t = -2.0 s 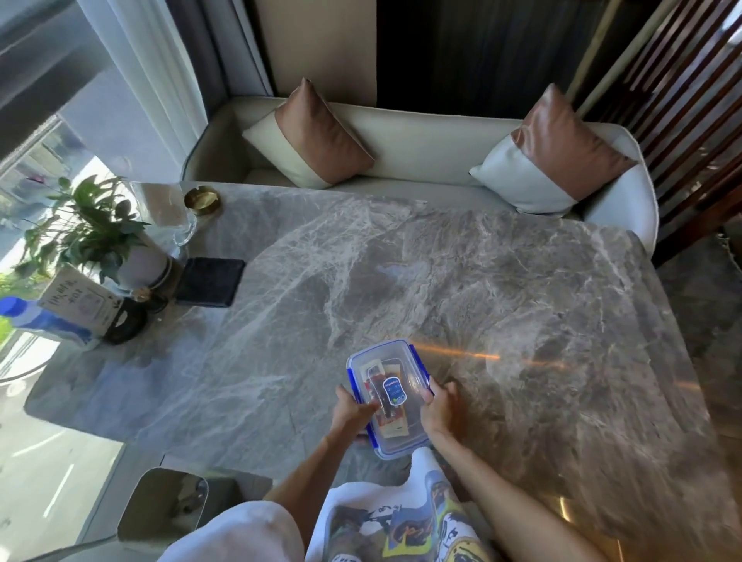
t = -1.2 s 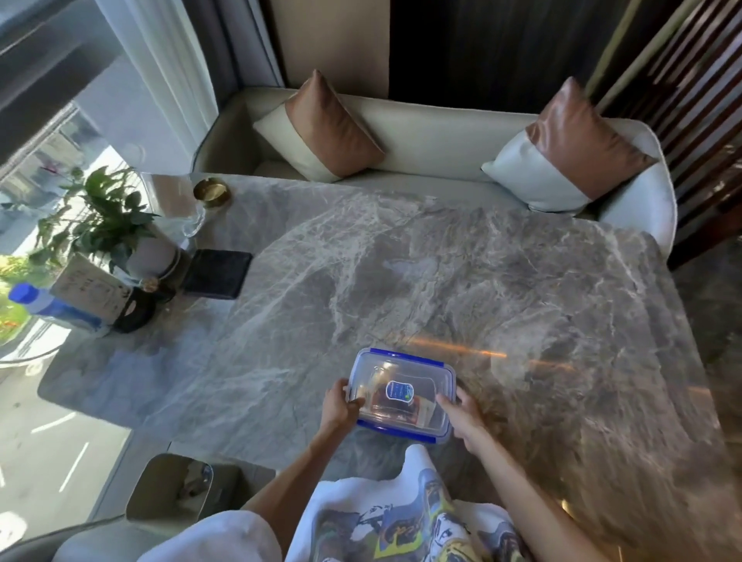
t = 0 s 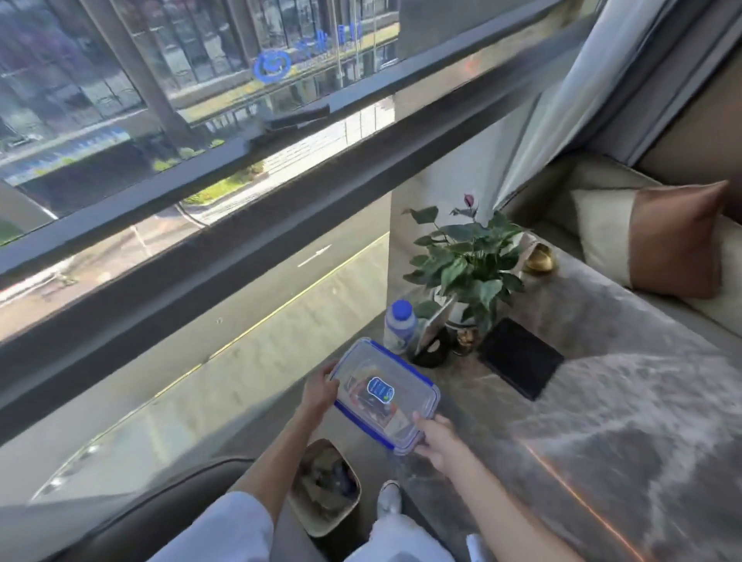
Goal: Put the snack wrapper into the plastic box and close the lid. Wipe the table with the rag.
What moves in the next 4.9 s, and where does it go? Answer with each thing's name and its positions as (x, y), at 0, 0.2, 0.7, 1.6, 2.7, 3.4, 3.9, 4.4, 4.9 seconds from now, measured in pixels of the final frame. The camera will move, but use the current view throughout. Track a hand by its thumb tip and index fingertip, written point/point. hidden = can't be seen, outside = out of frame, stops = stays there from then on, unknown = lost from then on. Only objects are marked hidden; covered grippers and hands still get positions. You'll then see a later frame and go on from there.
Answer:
clear plastic box with blue clips: (383, 395) (386, 400) (388, 399) (379, 386) (367, 394) stops
dark folded rag: (521, 358) (521, 358) (521, 358) (521, 358) (519, 358) (528, 353) (656, 444) outside outside
left hand: (343, 383)/(346, 366) (345, 380)/(350, 363) (361, 375)/(346, 352) (418, 419)/(414, 403) (509, 364)/(487, 364) (522, 350)/(513, 346) (675, 485)/(685, 477) outside (713, 489)/(684, 450)
right hand: (411, 418)/(412, 414) (408, 417)/(413, 417) (409, 418)/(443, 380) (494, 439)/(502, 413) (570, 396)/(570, 390) (572, 378)/(565, 379) (733, 450)/(654, 427) outside outside

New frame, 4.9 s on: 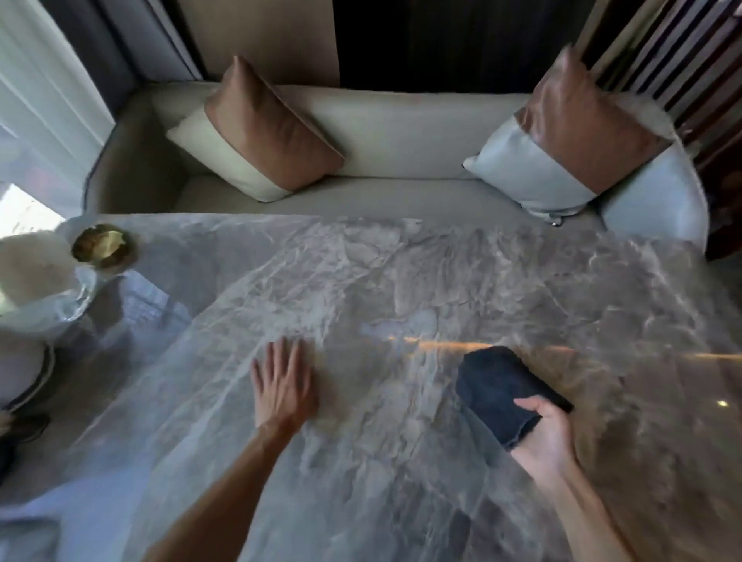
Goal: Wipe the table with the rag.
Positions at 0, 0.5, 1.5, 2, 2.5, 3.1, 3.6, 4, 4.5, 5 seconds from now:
dark folded rag: (507, 392) (446, 358) (379, 320) (361, 322) (398, 306) (346, 311) (339, 328) (367, 295) (344, 320) (348, 357)
right hand: (511, 398)/(489, 384) (485, 376)/(476, 351) (354, 333)/(376, 311) (336, 323)/(367, 304) (378, 307)/(403, 288) (330, 328)/(338, 302) (327, 354)/(330, 325) (357, 310)/(365, 286) (332, 344)/(333, 316) (343, 397)/(337, 368)

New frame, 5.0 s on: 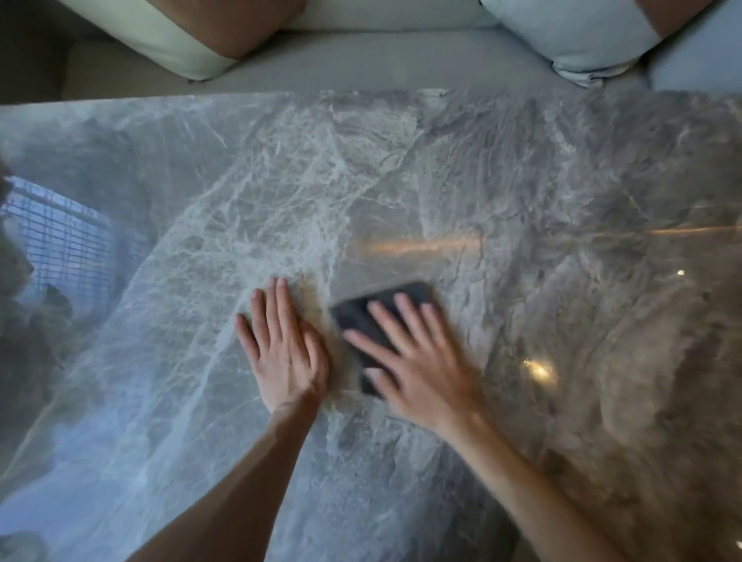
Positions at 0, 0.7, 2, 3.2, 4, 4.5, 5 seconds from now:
dark folded rag: (392, 337) (473, 237) outside outside (4, 384) (7, 386) (19, 384)
left hand: (304, 330)/(276, 283) (305, 327)/(281, 283) outside outside outside outside (25, 419)/outside
right hand: (371, 367)/(356, 328) (433, 244)/(449, 211) (560, 548)/outside outside (73, 386)/(79, 365) (66, 403)/(85, 370) (56, 418)/(25, 350)

